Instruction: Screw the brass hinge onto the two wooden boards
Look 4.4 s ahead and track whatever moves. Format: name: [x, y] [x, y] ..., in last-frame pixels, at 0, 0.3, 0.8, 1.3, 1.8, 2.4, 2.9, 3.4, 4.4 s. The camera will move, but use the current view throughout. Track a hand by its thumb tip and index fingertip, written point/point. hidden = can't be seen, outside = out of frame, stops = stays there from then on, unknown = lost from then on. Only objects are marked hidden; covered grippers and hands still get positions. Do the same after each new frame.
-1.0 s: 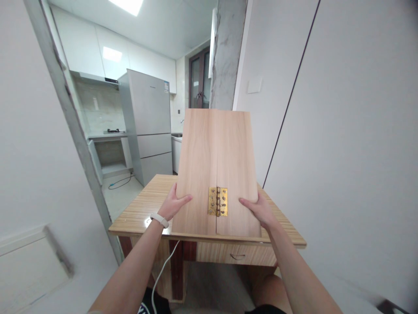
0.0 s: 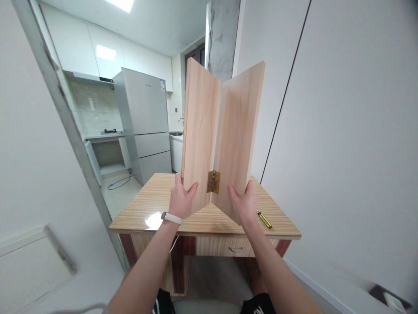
two wooden boards joined by a brass hinge: [217, 147] [219, 148] [221, 155] [219, 150] [220, 134] [216, 150] [218, 156] [216, 143] [217, 162]
left hand: [197, 183]/[187, 179] [196, 183]/[186, 178] [190, 185]/[183, 173] [191, 182]/[183, 175] [206, 185]/[197, 178] [189, 184]/[181, 176] [185, 187]/[179, 174] [194, 183]/[185, 177] [189, 186]/[183, 177]
right hand: [231, 186]/[239, 185] [234, 187]/[243, 185] [248, 190]/[252, 177] [242, 187]/[250, 178] [225, 185]/[230, 185] [241, 188]/[249, 179] [244, 192]/[247, 181] [232, 186]/[240, 184] [244, 192]/[248, 180]

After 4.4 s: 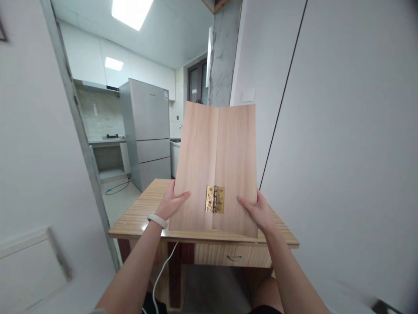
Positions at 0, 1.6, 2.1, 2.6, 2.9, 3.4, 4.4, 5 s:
two wooden boards joined by a brass hinge: [216, 169] [208, 206] [208, 210] [208, 211] [208, 211] [208, 210] [243, 216] [253, 217]
yellow and black screwdriver: [260, 224] [260, 224] [260, 224] [260, 224] [257, 222] [231, 219] [279, 227] [285, 227]
left hand: [190, 191]/[185, 182] [189, 213]/[184, 209] [189, 216]/[184, 209] [187, 219]/[179, 211] [188, 220]/[182, 210] [189, 222]/[186, 212] [230, 237]/[227, 221] [238, 239]/[236, 225]
right hand: [241, 198]/[246, 187] [228, 216]/[228, 214] [228, 218]/[233, 217] [243, 215]/[249, 214] [256, 221]/[260, 223] [231, 218]/[236, 221] [279, 229]/[280, 231] [286, 229]/[288, 233]

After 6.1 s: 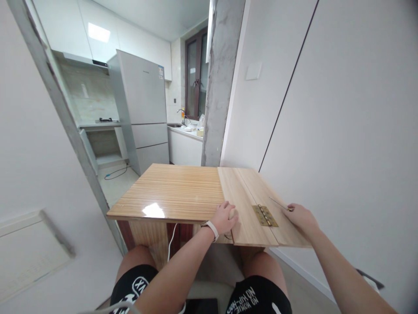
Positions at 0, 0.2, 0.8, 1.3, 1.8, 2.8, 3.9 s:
two wooden boards joined by a brass hinge: [252, 201] [252, 200] [252, 200] [243, 199] [229, 199] [224, 199] [207, 189]
yellow and black screwdriver: [288, 208] [290, 209] [288, 205] [277, 205] [263, 205] [257, 203] [234, 193]
left hand: [238, 217]/[235, 207] [237, 217]/[235, 207] [236, 212]/[233, 205] [225, 209]/[222, 202] [209, 207]/[207, 201] [203, 244]/[212, 212] [188, 228]/[194, 199]
right hand: [283, 208]/[288, 210] [287, 209]/[291, 212] [285, 209]/[286, 209] [275, 208]/[275, 207] [261, 208]/[261, 208] [253, 206]/[254, 206] [231, 196]/[232, 195]

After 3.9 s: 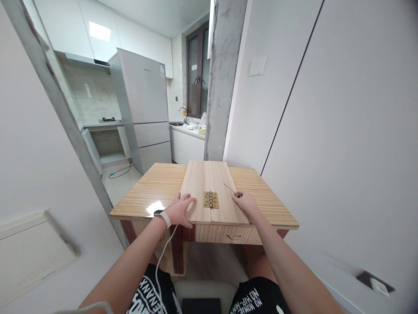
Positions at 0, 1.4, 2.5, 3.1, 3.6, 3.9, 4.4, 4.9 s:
yellow and black screwdriver: [236, 194] [220, 178] [209, 180] [205, 182] [205, 182] [207, 178] stops
left hand: [190, 230]/[196, 199] [201, 196]/[203, 194] [201, 196]/[204, 193] [201, 196]/[204, 193] [201, 197]/[204, 192] [208, 182]/[204, 167] [209, 178]/[216, 168] [210, 176]/[216, 169]
right hand: [233, 197]/[234, 195] [219, 175]/[220, 174] [208, 177]/[208, 175] [199, 176]/[202, 175] [201, 179]/[200, 178] [204, 176]/[203, 173] [223, 187]/[224, 187] [223, 195]/[224, 199]

